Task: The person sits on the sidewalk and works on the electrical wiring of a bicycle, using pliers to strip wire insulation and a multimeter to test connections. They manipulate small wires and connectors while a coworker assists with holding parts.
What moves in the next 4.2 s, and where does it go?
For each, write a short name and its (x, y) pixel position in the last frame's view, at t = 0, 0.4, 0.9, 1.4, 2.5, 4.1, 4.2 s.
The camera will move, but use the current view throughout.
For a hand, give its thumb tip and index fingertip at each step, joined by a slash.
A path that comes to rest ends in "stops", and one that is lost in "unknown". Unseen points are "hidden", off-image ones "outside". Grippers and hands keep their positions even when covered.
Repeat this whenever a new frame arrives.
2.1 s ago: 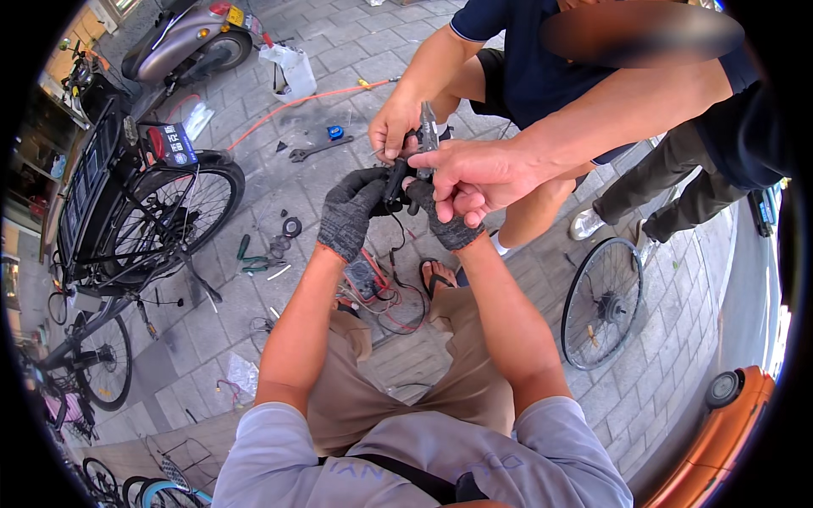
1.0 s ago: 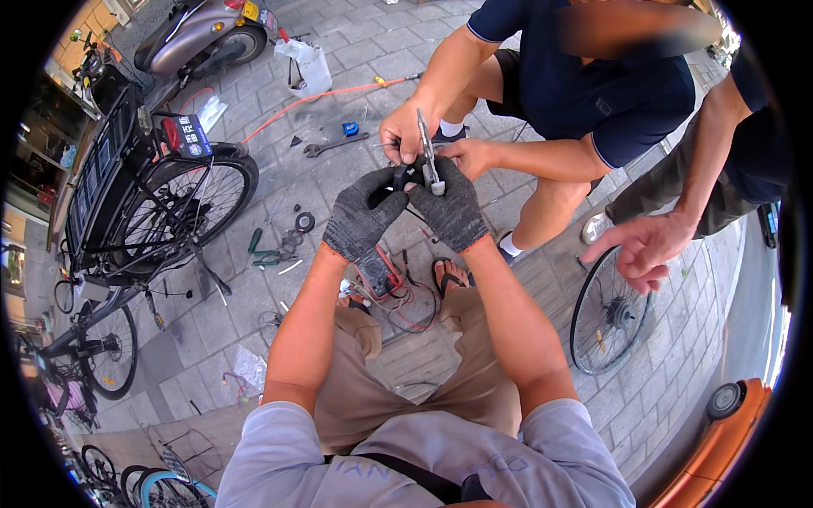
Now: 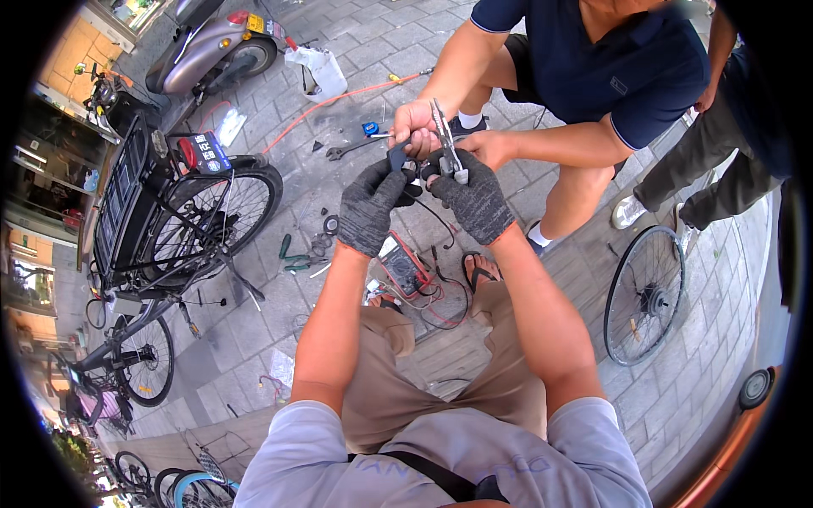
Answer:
silver wire stripper pliers: (447, 144) (439, 169) (434, 202) (433, 199) (422, 195) (432, 197) (435, 198)
black bike switch with cable: (404, 163) (397, 172) (382, 178) (383, 178) (375, 174) (386, 158) (387, 157)
left hand: (399, 174)/(405, 165) (384, 177)/(396, 167) (365, 173)/(380, 169) (366, 173)/(383, 177) (367, 173)/(378, 178) (384, 169)/(390, 166) (385, 169)/(391, 166)
right hand: (431, 183)/(433, 168) (434, 206)/(428, 188) (428, 220)/(434, 225) (430, 210)/(434, 230) (425, 229)/(424, 225) (438, 225)/(444, 201) (440, 224)/(445, 199)

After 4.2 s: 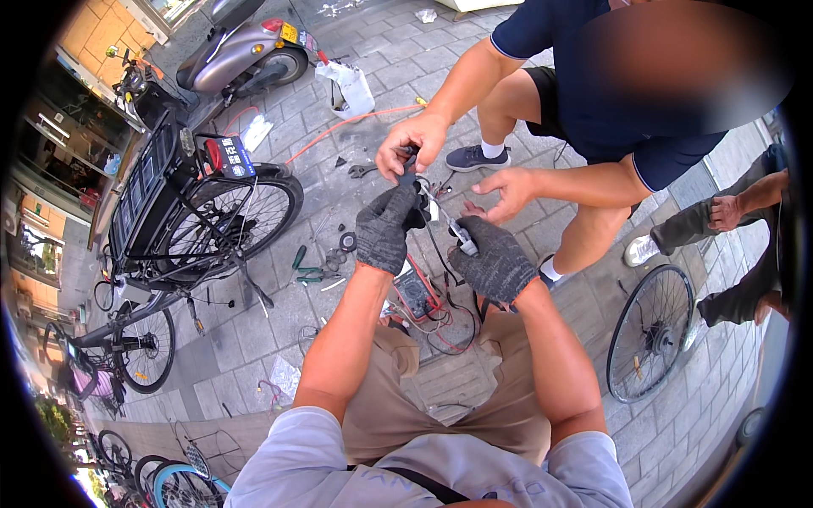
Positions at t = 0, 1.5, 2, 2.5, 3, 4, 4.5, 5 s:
silver wire stripper pliers: (452, 226) (498, 259) (480, 258) (465, 242) (472, 269) (484, 302) (467, 289) (465, 271)
black bike switch with cable: (409, 182) (454, 149) (473, 159) stops
left hand: (406, 193)/(413, 191) (444, 156)/(461, 156) (414, 183)/(418, 172) (374, 230)/(384, 222) (339, 224)/(351, 218) (424, 206)/(421, 198) (454, 181)/(449, 177) (443, 184)/(440, 176)
right hand: (455, 253)/(462, 228) (503, 279)/(518, 259) (488, 280)/(495, 254) (466, 261)/(469, 248) (469, 305)/(472, 286) (492, 315)/(495, 295) (482, 305)/(482, 278) (478, 284)/(472, 257)

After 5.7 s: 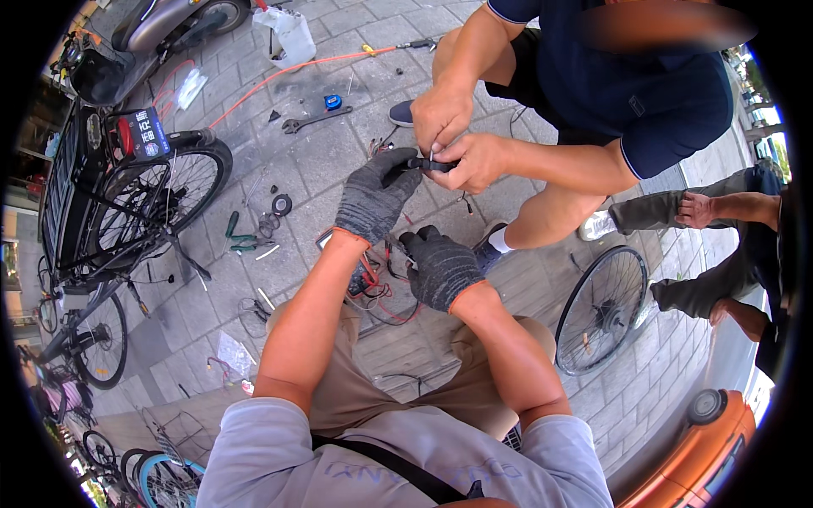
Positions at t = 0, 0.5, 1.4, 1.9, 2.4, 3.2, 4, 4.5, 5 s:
silver wire stripper pliers: (403, 250) (403, 253) (408, 261) (406, 260) (406, 263) (406, 265) (406, 266) (415, 267) (424, 265)
black bike switch with cable: (429, 165) (429, 165) (423, 167) (426, 169) (426, 171) (429, 174) (430, 168) (449, 176) (453, 177)
left hand: (417, 180)/(413, 155) (421, 173)/(418, 155) (426, 172)/(424, 159) (427, 174)/(424, 166) (425, 179)/(423, 172) (430, 186)/(427, 176) (429, 179)/(426, 169) (436, 184)/(437, 172) (435, 181)/(436, 167)
right hand: (418, 270)/(410, 240) (416, 266)/(408, 238) (412, 264)/(406, 241) (408, 265)/(403, 242) (407, 268)/(404, 244) (406, 267)/(407, 252) (405, 268)/(404, 249) (415, 271)/(414, 251) (429, 283)/(429, 263)

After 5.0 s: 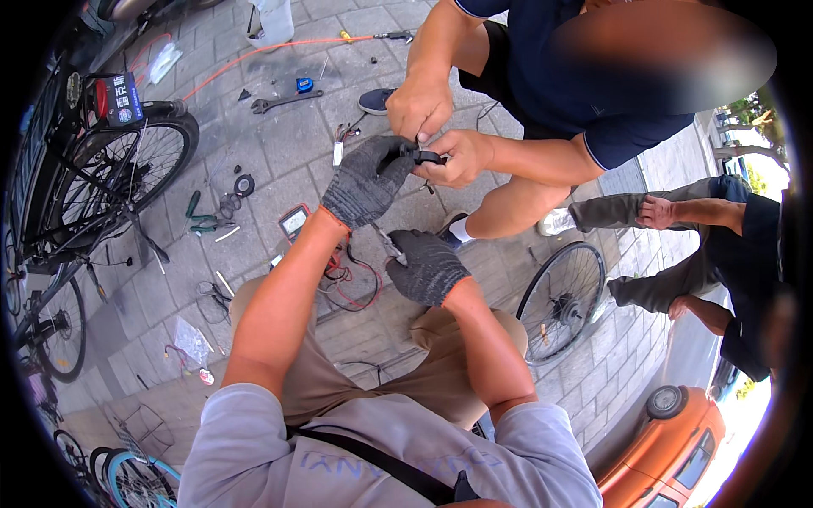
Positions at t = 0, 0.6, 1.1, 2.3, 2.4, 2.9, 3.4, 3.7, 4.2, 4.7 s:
silver wire stripper pliers: (390, 245) (431, 248) (416, 252) (397, 256) (381, 255) (402, 241) (411, 279) (416, 283) (412, 281) (412, 294)
black bike switch with cable: (427, 157) (410, 166) (402, 160) (409, 186) stops
green-handled pliers: (208, 224) (208, 224) (208, 224) (208, 224) (208, 224) (208, 224) (208, 224) (208, 224) (214, 231) (323, 171)
left hand: (407, 161)/(409, 149) (404, 181)/(408, 153) (403, 174)/(403, 156) (412, 311)/(413, 297) (413, 313)/(414, 299) (416, 321)/(413, 306) (256, 265)/(259, 253) (214, 235)/(215, 225) (221, 246)/(211, 241) (335, 172)/(323, 161)
right hand: (394, 263)/(395, 244) (424, 275)/(426, 250) (417, 268)/(427, 246) (386, 278)/(397, 268) (372, 274)/(385, 265) (379, 258)/(394, 247) (398, 293)/(420, 282) (404, 299)/(425, 285) (401, 295)/(418, 285) (415, 319)/(425, 291)

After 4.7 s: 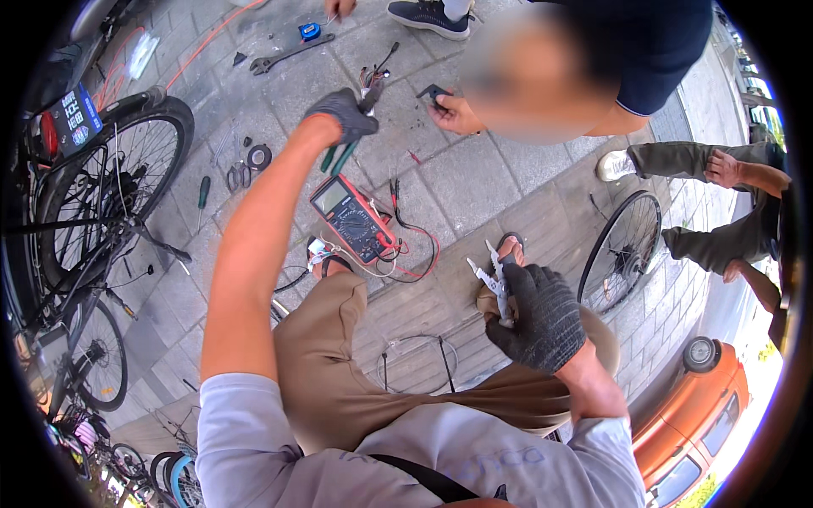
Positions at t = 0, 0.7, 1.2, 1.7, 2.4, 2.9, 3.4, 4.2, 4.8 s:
silver wire stripper pliers: (495, 282) (583, 279) (564, 268) (563, 273) (513, 318) (486, 315) (476, 315) (477, 309) (434, 270)
green-handled pliers: (354, 127) (448, 149) (447, 136) (444, 156) stops
left hand: (371, 127)/(351, 114) (456, 166)/(437, 155) (450, 157)/(435, 144) (460, 193)/(451, 180) (428, 268)/(418, 252) (425, 291)/(422, 284) (437, 308)/(433, 293) (485, 301)/(455, 278) (480, 323)/(476, 320)
right hand: (501, 313)/(512, 277) (561, 326)/(574, 285) (548, 320)/(559, 282) (537, 305)/(556, 263) (491, 325)/(507, 288) (470, 328)/(488, 289) (465, 322)/(477, 269) (481, 324)/(488, 270) (439, 293)/(461, 274)

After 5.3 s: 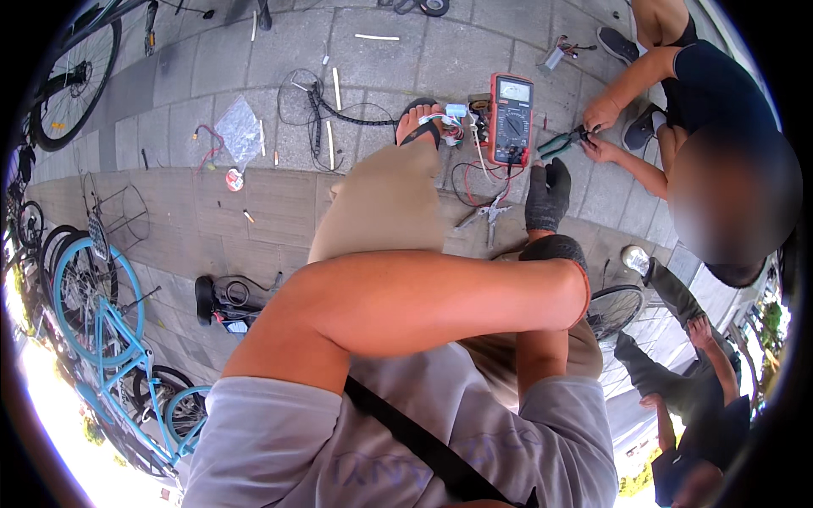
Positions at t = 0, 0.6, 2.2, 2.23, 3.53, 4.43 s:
silver wire stripper pliers: (489, 213) (489, 213) (489, 213) (489, 213) (479, 221) (559, 208)
red digital multimeter: (511, 119) hidden (533, 177) (531, 177) (518, 181) (518, 181)
left hand: (565, 294)/(561, 290) (633, 244)/(632, 240) (575, 311)/(574, 298) (576, 313)/(576, 300) (554, 340)/(550, 331) (550, 296)/(544, 289)
right hand: (531, 166)/(555, 161) (517, 159)/(552, 137) (508, 192)/(542, 195) (506, 193)/(539, 196) (455, 231)/(491, 234) (546, 223)/(552, 226)

